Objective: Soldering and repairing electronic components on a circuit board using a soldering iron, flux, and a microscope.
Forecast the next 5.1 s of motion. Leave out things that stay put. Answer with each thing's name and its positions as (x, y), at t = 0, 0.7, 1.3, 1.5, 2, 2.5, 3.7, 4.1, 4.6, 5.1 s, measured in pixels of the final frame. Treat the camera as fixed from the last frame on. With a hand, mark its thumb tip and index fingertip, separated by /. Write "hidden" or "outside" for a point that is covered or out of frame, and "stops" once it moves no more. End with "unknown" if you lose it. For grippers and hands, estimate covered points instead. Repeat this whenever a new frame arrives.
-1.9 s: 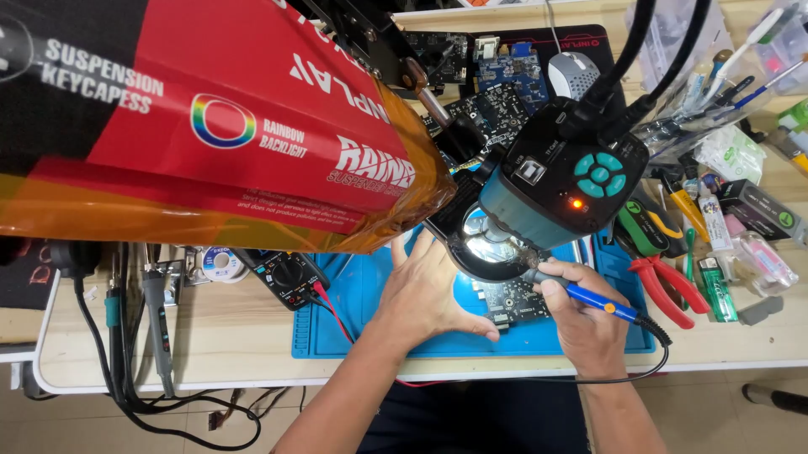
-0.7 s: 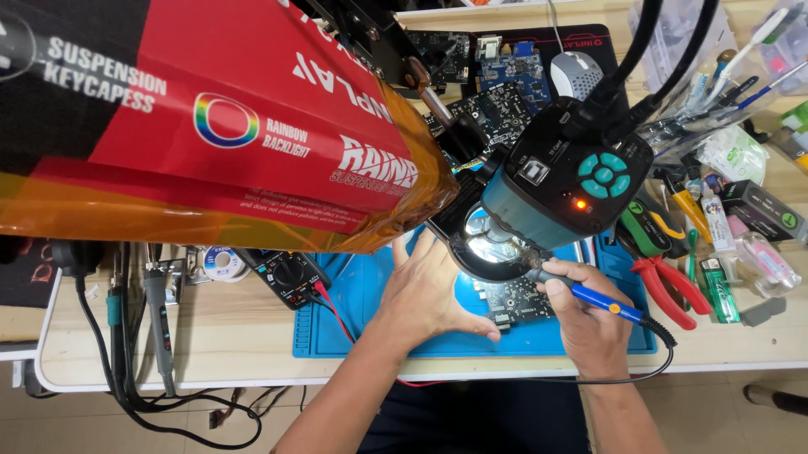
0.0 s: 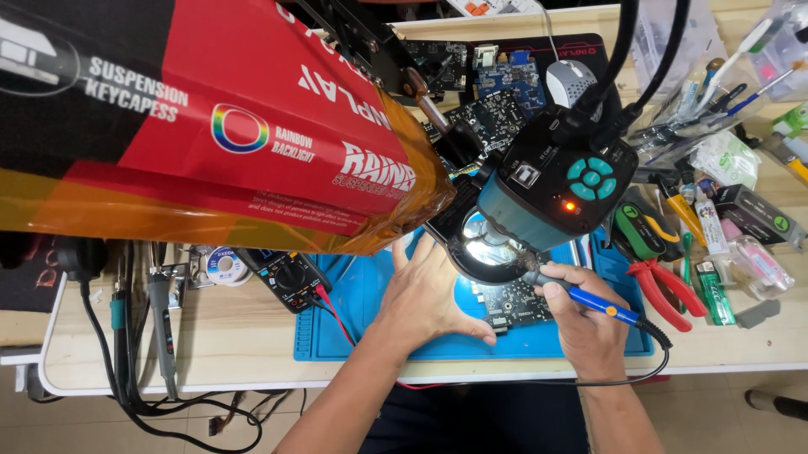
left hand: (493, 350)/(470, 238) (500, 346)/(470, 237) (498, 347)/(472, 243) (497, 348)/(468, 250) (499, 347)/(459, 261) (501, 344)/(471, 242) (509, 331)/(474, 244) (506, 334)/(473, 235) (499, 349)/(471, 245) (498, 350)/(460, 268)

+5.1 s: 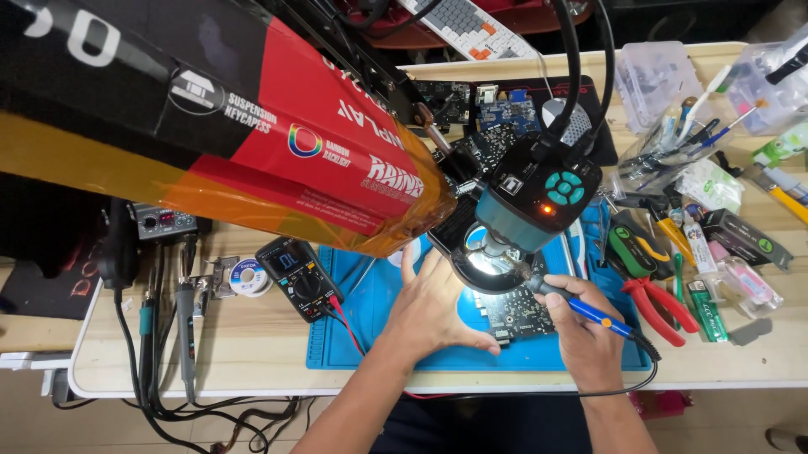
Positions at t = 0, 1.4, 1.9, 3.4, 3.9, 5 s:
blue-handled soldering iron: (582, 308) (585, 308) (586, 307) (562, 450) outside (125, 252)
left hand: (498, 357)/(462, 282) (498, 356)/(470, 276) (499, 355)/(475, 266) (477, 453)/(474, 426) outside (128, 251)/(130, 243)
right hand: (550, 294)/(546, 279) (555, 294)/(550, 277) (554, 294)/(550, 278) (535, 422)/(520, 403) outside (546, 421)/(558, 396)

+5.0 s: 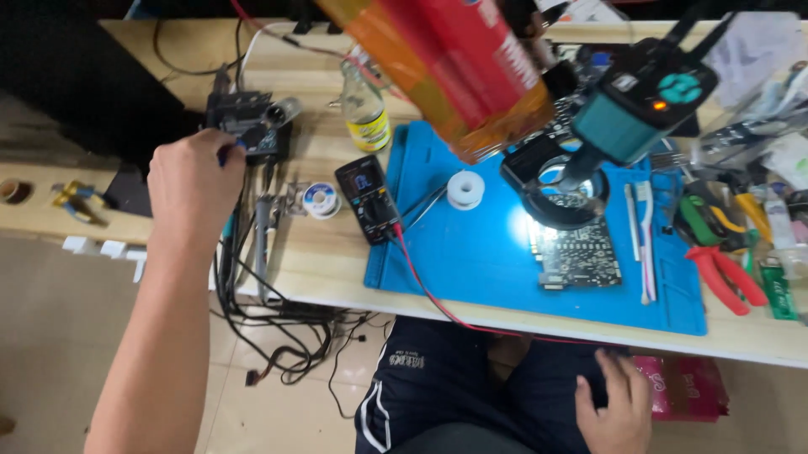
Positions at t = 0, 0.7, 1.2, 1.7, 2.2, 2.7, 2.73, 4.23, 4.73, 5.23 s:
blue-handled soldering iron: (227, 154) (253, 139) (256, 141) (262, 146) stops
glass bottle with yellow label: (365, 111) (365, 111) (365, 111) (365, 111) (365, 111) (365, 111) (365, 111) hidden hidden (464, 347)
left hand: (233, 150)/(234, 145) (261, 147)/(247, 134) (271, 162)/(238, 130) (440, 281)/(419, 255) (487, 290)/(485, 280) (453, 250)/(447, 228) (453, 250)/(447, 229) (369, 76)/(348, 65) unknown
right hand: (585, 375)/(601, 353) (581, 353)/(598, 332) (578, 375)/(603, 346) (657, 316)/(654, 307) (655, 283)/(663, 270) (683, 294)/(677, 274) (681, 294)/(675, 278) (653, 296)/(657, 286) (669, 282)/(662, 286) (653, 270)/(649, 255)

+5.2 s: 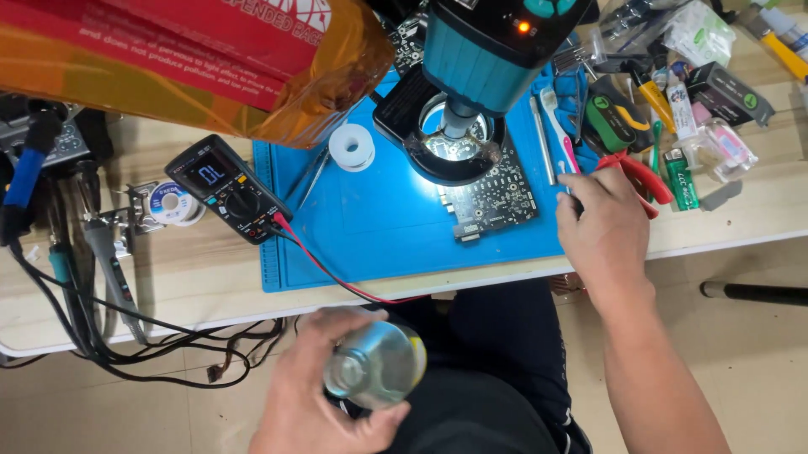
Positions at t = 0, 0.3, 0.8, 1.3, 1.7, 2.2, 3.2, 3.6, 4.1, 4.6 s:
glass bottle with yellow label: (375, 362) (402, 373) (401, 368) (410, 356) (424, 338) (433, 319) (428, 308) (423, 303) (241, 267) (158, 82)
white cotton swab: (563, 170) hidden hidden hidden (574, 255) (502, 304) (482, 302) (477, 298) (573, 261) (536, 245)
left hand: (406, 398)/(374, 313) (425, 404)/(400, 319) (419, 403)/(393, 321) (425, 396)/(399, 315) (434, 365)/(420, 303) (433, 353)/(426, 287) (386, 335)/(405, 276) (380, 335)/(399, 275) (281, 320)/(213, 258) (150, 54)/(65, 87)
right hand: (568, 194)/(563, 178) (571, 188)/(561, 159) (568, 190)/(567, 182) (574, 204)/(575, 203) (584, 255)/(597, 228) (507, 306)/(512, 294) (487, 311)/(512, 287) (483, 307)/(507, 285) (596, 275)/(591, 248) (560, 253)/(563, 249)

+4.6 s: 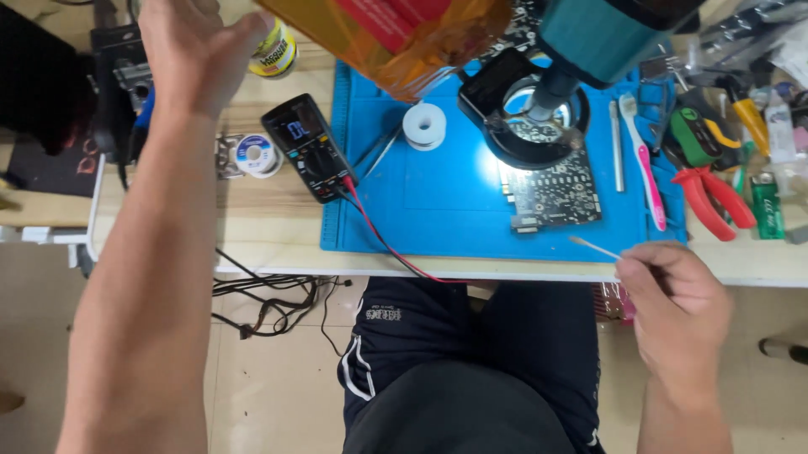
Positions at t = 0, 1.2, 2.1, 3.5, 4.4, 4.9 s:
white cotton swab: (598, 248) hidden hidden hidden (577, 172) (568, 178)
left hand: (270, 19)/(202, 36) (466, 237)/(456, 206) (528, 258)/(522, 206) stops
right hand: (624, 260)/(628, 255) (575, 172)/(587, 185) (569, 176)/(585, 187) (567, 179)/(583, 189) (575, 173)/(575, 164) (568, 181)/(582, 197)

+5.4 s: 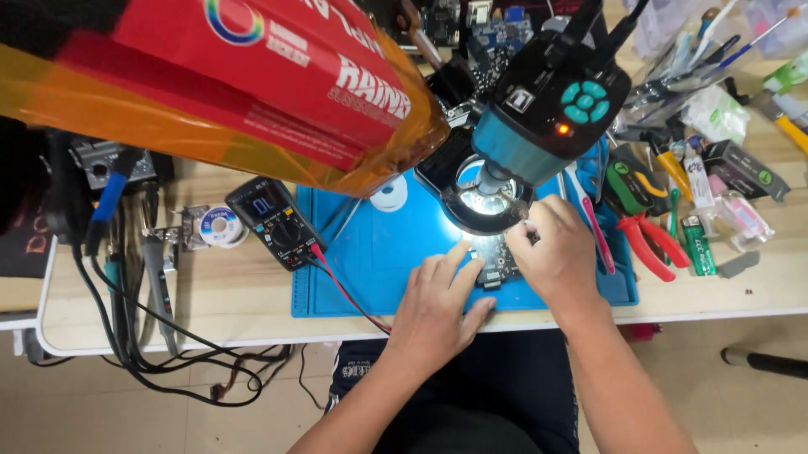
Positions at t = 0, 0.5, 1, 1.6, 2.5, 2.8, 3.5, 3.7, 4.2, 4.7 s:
right hand: (527, 224)/(537, 247) (530, 226)/(539, 246) (527, 229)/(534, 247) (520, 227)/(525, 251) (520, 230)/(523, 250) (518, 228)/(519, 244) (510, 226)/(512, 244) (510, 228)/(513, 248) (512, 229)/(517, 254) (516, 231)/(522, 257)

